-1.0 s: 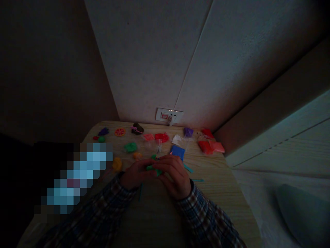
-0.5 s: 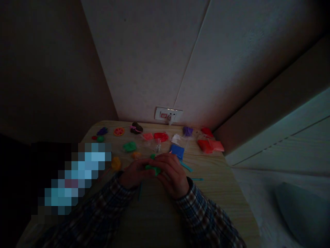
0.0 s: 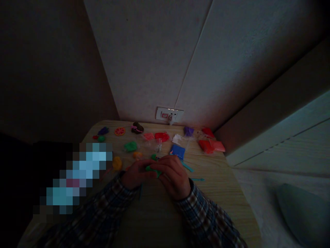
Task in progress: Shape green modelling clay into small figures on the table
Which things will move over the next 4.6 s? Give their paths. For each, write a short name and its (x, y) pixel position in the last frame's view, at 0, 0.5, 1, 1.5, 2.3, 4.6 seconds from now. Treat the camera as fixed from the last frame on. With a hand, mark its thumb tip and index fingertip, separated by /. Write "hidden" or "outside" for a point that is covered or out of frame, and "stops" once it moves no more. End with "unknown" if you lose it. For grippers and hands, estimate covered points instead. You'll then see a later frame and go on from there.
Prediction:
green clay block: (154, 170) (138, 148) (141, 149) (153, 160) (154, 161) (158, 178)
round green clay piece: (154, 157) (154, 157) (154, 157) (167, 151) (160, 157) (162, 163)
left hand: (159, 174)/(158, 168) (139, 152)/(138, 144) (143, 152)/(138, 145) (156, 163)/(152, 156) (160, 165)/(157, 159) (161, 170)/(164, 166)
right hand: (157, 174)/(149, 167) (166, 157)/(161, 157) (156, 161)/(155, 153) (170, 153)/(166, 153) (161, 159)/(160, 157) (162, 171)/(155, 163)

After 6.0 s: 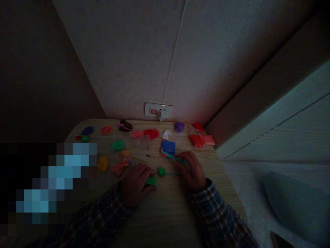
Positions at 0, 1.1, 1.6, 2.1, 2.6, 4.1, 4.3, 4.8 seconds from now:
green clay block: (151, 181) (150, 182) (150, 182) (150, 182) (150, 182) (151, 184) (150, 184) (150, 191)
teal plastic clay knife: (175, 158) (165, 164) (176, 151) (173, 153) (178, 149) (166, 156) (168, 150) (159, 193)
small coral clay piece: (165, 154) (155, 163) (147, 165) (143, 168) (149, 169) (169, 154) stops
left hand: (153, 183)/(154, 176) (159, 168)/(156, 160) (150, 160)/(152, 162) (148, 168)/(148, 168) (151, 166)/(156, 162) (155, 195)/(155, 175) (151, 184)/(152, 180) (152, 193)/(154, 188)
right hand: (175, 163)/(173, 158) (173, 160)/(173, 168) (185, 154)/(183, 158) (182, 155)/(180, 156) (185, 154)/(182, 154) (170, 157)/(168, 156) (168, 156)/(172, 151) (166, 187)/(171, 196)

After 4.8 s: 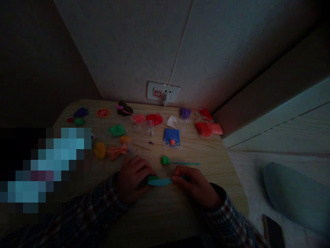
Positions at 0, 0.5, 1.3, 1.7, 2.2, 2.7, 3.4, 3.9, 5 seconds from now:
green clay block: (152, 179) (155, 178) (155, 182) (156, 177) (156, 177) (156, 180) (157, 174) (157, 178) (157, 182)
right hand: (170, 176)/(175, 185) (165, 178)/(172, 186) (166, 175)/(172, 181) (164, 179)/(171, 184) (164, 178)/(172, 183) (164, 174)/(174, 180) (167, 176)/(176, 181) (165, 179)/(174, 183) (164, 177)/(172, 183)

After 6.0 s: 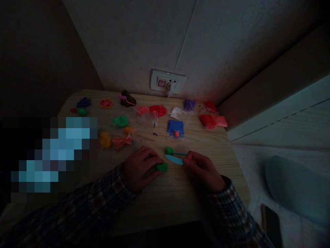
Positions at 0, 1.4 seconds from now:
teal plastic clay knife: (176, 161) (165, 168)
right hand: (182, 160)/(189, 167) (170, 166)/(178, 172)

